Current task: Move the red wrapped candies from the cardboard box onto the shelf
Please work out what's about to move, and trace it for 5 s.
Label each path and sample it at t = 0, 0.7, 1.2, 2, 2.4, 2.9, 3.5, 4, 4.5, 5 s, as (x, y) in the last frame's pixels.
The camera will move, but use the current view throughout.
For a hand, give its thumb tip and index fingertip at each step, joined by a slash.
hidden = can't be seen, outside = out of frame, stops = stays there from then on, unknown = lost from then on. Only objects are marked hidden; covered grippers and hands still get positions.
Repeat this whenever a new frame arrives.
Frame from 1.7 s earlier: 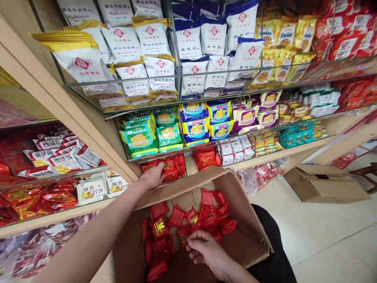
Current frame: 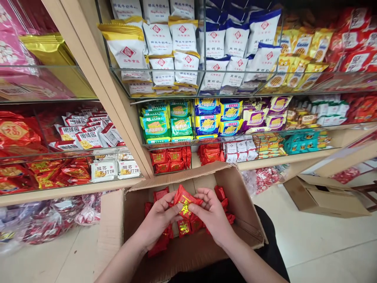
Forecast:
red wrapped candy: (186, 203) (191, 181) (174, 156) (178, 153) (179, 151) (179, 151) (177, 154) stops
red wrapped candy: (206, 201) (206, 201) (206, 201) (206, 201) (206, 201) (206, 201) (206, 201) (203, 199) (200, 202) (190, 204)
left hand: (183, 206)/(186, 192) (192, 188)/(181, 178) (175, 157)/(171, 156) unknown
right hand: (191, 205)/(196, 191) (197, 188)/(199, 192) (194, 206)/(196, 209) (193, 220)/(194, 221) (191, 224)/(192, 224) (192, 226)/(192, 225) (190, 229)/(190, 229) (202, 208)/(198, 198) (200, 202)/(202, 201) (196, 205)/(195, 205)

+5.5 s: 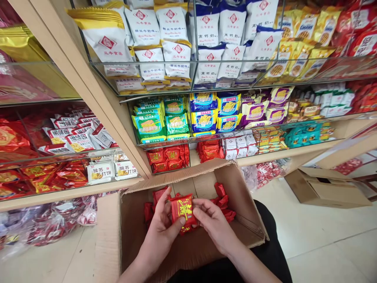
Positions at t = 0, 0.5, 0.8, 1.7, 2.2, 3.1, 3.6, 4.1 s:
red wrapped candy: (182, 208) (166, 180) (158, 162) (155, 153) stops
left hand: (186, 217)/(172, 189) (168, 186)/(169, 183) (159, 166)/(159, 165) (158, 149)/(162, 150) (155, 151)/(160, 151) (153, 148)/(156, 148) (151, 150)/(156, 150) (154, 148)/(158, 148)
right hand: (195, 209)/(191, 202) (192, 209)/(191, 209) (192, 216)/(191, 218) (192, 226)/(192, 228) (192, 230)/(192, 231) (192, 228)/(192, 232) (194, 225)/(193, 230) (193, 225)/(193, 229)

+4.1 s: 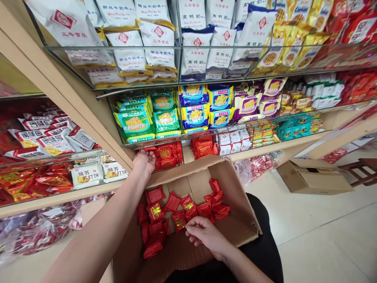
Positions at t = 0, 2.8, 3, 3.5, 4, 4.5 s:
open cardboard candy box: (184, 218) (210, 207) (213, 213) (203, 207) (202, 211) (202, 211)
red wrapped candy: (154, 196) (154, 196) (154, 196) (182, 184) (204, 192) (210, 202)
left hand: (144, 148)/(148, 147) (166, 205)/(149, 189) (167, 204)/(151, 188) (159, 204)/(141, 189) (193, 208)/(188, 197) (204, 208)/(201, 199)
right hand: (187, 227)/(187, 230) (266, 192)/(267, 188) (261, 189)/(262, 179) (179, 187)/(180, 180) (212, 204)/(205, 198) (209, 201)/(205, 200)

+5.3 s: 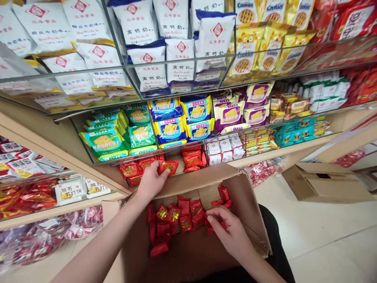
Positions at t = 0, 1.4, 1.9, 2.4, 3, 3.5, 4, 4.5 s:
red wrapped candy: (168, 167) hidden hidden hidden (176, 154) (176, 154) (176, 154) hidden
red wrapped candy: (197, 212) (197, 212) (197, 212) (197, 212) (197, 209) (191, 222) (195, 237) (177, 167)
right hand: (211, 218)/(206, 216) (228, 219)/(224, 221) (228, 218)/(224, 219) (226, 219)/(224, 220) (203, 219)/(197, 210) (198, 224)/(204, 226) (203, 237)/(211, 243) (214, 222)/(211, 222)

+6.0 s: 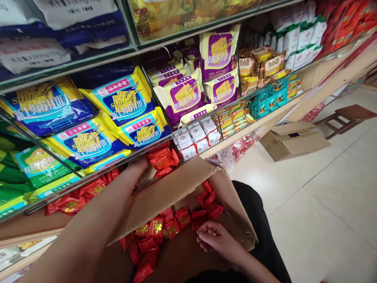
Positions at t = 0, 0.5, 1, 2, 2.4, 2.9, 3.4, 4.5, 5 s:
red wrapped candy: (207, 187) (207, 187) (205, 187) (173, 253) (168, 257) (170, 257) (160, 266) (139, 173) hidden
right hand: (198, 233)/(200, 237) (198, 230)/(200, 236) (202, 215)/(199, 201) (177, 273)/(176, 255) (177, 273)/(180, 275) (180, 277)/(178, 266) outside (188, 265)/(191, 259) (193, 247)/(196, 248)

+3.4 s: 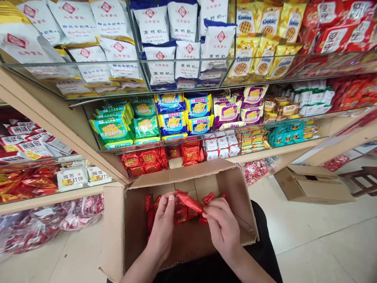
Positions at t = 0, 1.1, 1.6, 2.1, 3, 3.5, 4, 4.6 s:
red wrapped candy: (190, 202) (180, 152) hidden hidden (173, 155) stops
red wrapped candy: hidden (207, 211) (207, 211) (207, 211) (207, 211) (204, 215) (201, 215) (194, 215)
left hand: (175, 197)/(181, 198) (176, 157)/(178, 153) (181, 153)/(178, 151) (182, 154)/(180, 150) unknown
right hand: (207, 214)/(201, 214) (203, 217)/(204, 219) (207, 211)/(207, 216) (208, 206)/(207, 213) (200, 226)/(200, 229) (200, 219)/(195, 209) unknown

